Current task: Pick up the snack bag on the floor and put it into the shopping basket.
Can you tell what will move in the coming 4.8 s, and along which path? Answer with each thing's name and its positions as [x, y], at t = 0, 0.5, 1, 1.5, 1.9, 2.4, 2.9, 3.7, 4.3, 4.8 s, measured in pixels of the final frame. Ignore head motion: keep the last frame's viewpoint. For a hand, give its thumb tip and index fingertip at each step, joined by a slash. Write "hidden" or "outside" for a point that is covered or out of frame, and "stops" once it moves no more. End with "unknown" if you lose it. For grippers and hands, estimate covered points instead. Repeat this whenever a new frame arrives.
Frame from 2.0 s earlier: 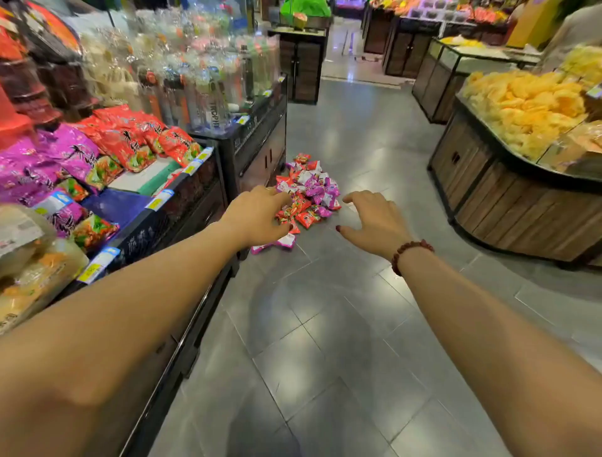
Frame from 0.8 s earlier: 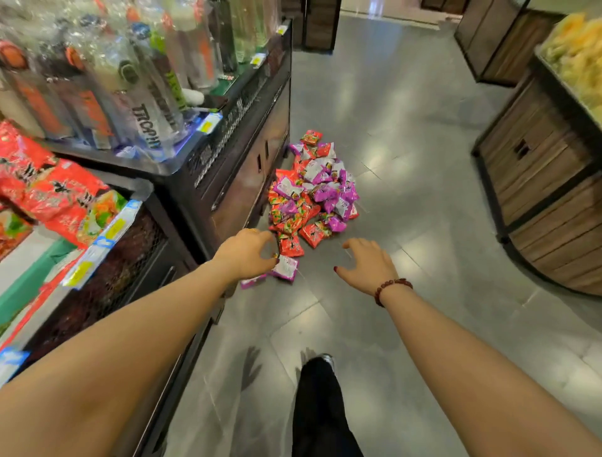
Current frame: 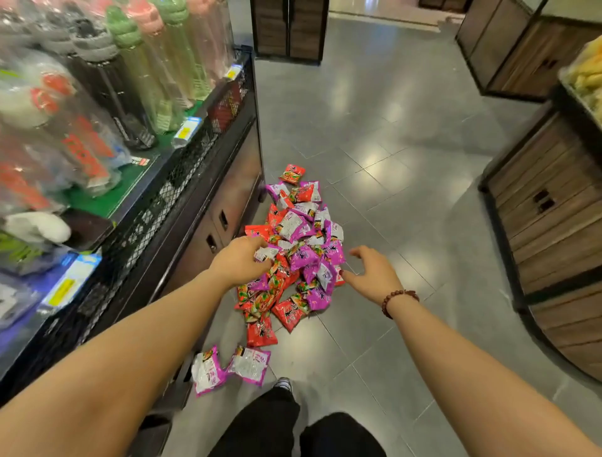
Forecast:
purple snack bag: [304, 256] [304, 256] [304, 256] [304, 256] [301, 254] [297, 250] [299, 246] outside hidden hidden
purple snack bag: [325, 275] [325, 275] [325, 275] [325, 275] [326, 275] [327, 238] [327, 222] outside outside hidden
left hand: [270, 262]/[264, 249] [296, 212]/[287, 208] [297, 239]/[285, 241] [298, 256]/[290, 269] [298, 262]/[296, 260] [293, 260]/[289, 256] [301, 265]/[289, 260] outside unknown
right hand: [338, 271]/[348, 255] [348, 216]/[351, 211] [333, 241]/[335, 238] [322, 272]/[330, 272] [324, 270]/[329, 277] [332, 237]/[332, 236] [333, 219]/[327, 221] outside outside unknown

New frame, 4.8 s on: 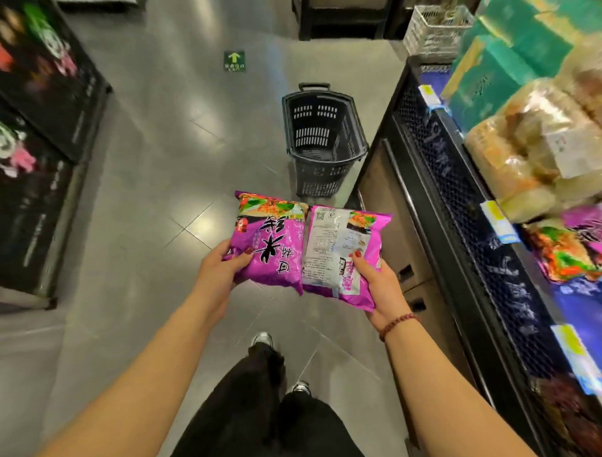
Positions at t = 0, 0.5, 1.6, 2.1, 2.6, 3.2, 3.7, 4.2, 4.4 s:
purple snack bag: [269, 240] [271, 109] [301, 68] [309, 97] [310, 116] [313, 124] [321, 85] hidden hidden
purple snack bag: [342, 254] [326, 141] [338, 95] [333, 125] [328, 139] [326, 143] [323, 151] [323, 151] hidden
left hand: [251, 253]/[250, 236] [259, 131]/[259, 119] [293, 75]/[291, 77] [303, 101]/[304, 101] [306, 119]/[306, 118] [310, 122]/[311, 120] [324, 79]/[330, 76] [355, 69]/[367, 71] [361, 97]/[378, 98]
right hand: [351, 258]/[347, 251] [331, 136]/[330, 134] [344, 85]/[343, 84] [337, 113]/[336, 113] [332, 128]/[331, 125] [328, 129]/[332, 129] [343, 82]/[350, 80] [363, 80]/[379, 81] [366, 111]/[388, 114]

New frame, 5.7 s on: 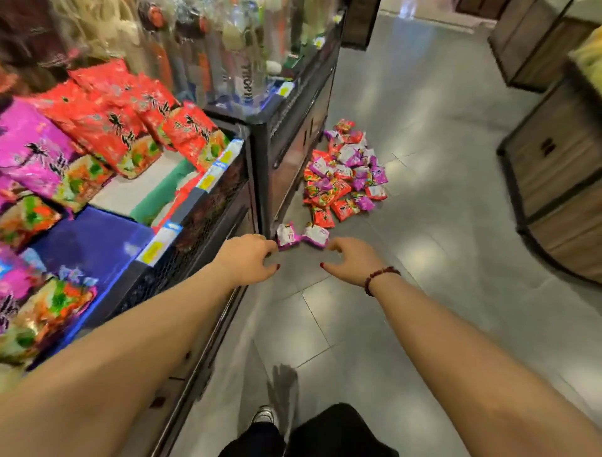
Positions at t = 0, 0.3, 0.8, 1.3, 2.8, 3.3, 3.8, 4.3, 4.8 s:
purple snack bag: [321, 185] [321, 185] [321, 185] [321, 185] [321, 185] [323, 184] [318, 183] [332, 171] [349, 196]
red snack bag: hidden hidden [322, 199] [322, 199] [322, 199] [332, 196] [341, 180] [357, 164] [356, 166]
left hand: [279, 263]/[279, 249] [315, 209]/[314, 205] [329, 149]/[325, 146] [323, 119]/[318, 120] [315, 193]/[311, 196] [319, 193]/[317, 193] [312, 192]/[310, 192] [327, 180]/[323, 180] [352, 210]/[347, 215]
right hand: [319, 264]/[329, 248] [349, 211]/[354, 204] [360, 152]/[363, 151] [351, 123]/[352, 124] [324, 201]/[328, 204] [337, 200]/[339, 198] [345, 186]/[348, 189] [366, 170]/[370, 167] [367, 163]/[361, 164]

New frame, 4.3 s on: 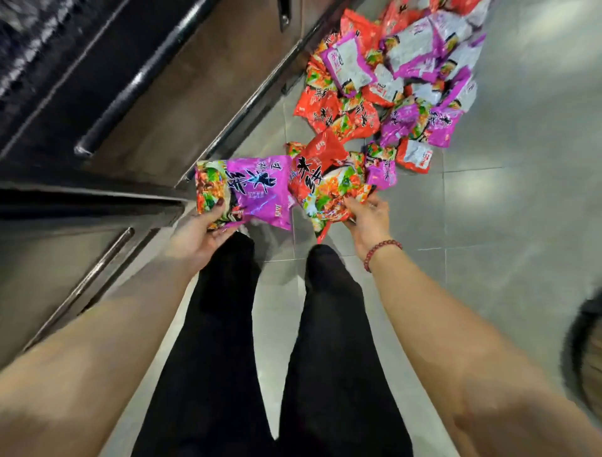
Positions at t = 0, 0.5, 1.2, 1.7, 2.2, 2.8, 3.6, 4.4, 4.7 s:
purple snack bag: [244, 192] [181, 329] outside outside outside outside outside outside outside
red snack bag: [328, 182] [274, 239] outside outside outside outside outside outside outside
left hand: [225, 208]/[225, 198] [181, 368]/[177, 358] outside outside outside outside outside outside outside
right hand: [341, 202]/[357, 197] [309, 239]/[306, 218] outside outside outside outside outside outside outside

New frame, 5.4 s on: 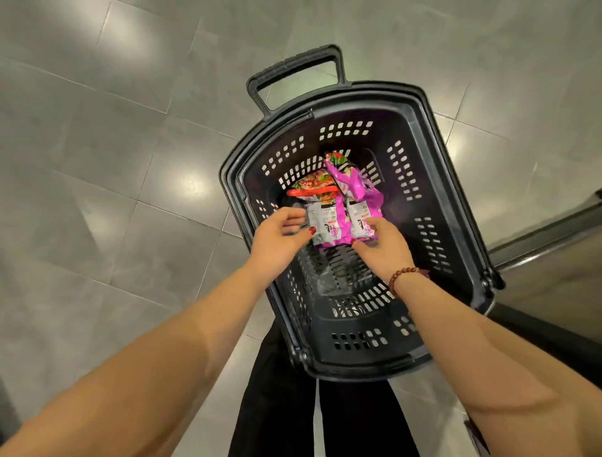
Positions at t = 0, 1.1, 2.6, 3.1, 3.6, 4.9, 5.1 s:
left hand: [312, 231]/[306, 214] outside outside outside outside outside outside
right hand: [353, 240]/[362, 223] outside outside outside outside outside outside

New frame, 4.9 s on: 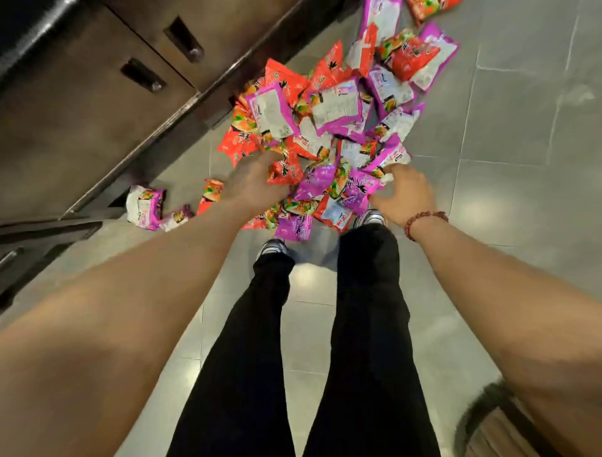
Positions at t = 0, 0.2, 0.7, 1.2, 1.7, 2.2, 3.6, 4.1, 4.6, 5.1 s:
purple snack bag: [316, 181] [316, 181] [316, 181] [317, 171] [252, 169] [134, 295] outside outside outside outside
purple snack bag: [356, 188] [356, 188] [356, 188] [348, 191] [331, 162] [231, 223] outside outside outside outside
left hand: [288, 187]/[279, 157] [307, 192]/[294, 166] [328, 189]/[311, 162] [313, 184]/[308, 167] [262, 190]/[251, 177] [162, 320]/[140, 306] outside outside outside outside
right hand: [371, 198]/[384, 173] [367, 180]/[377, 161] [343, 184]/[353, 163] [346, 191]/[357, 183] [321, 159]/[343, 148] [223, 232]/[242, 175] outside outside outside outside

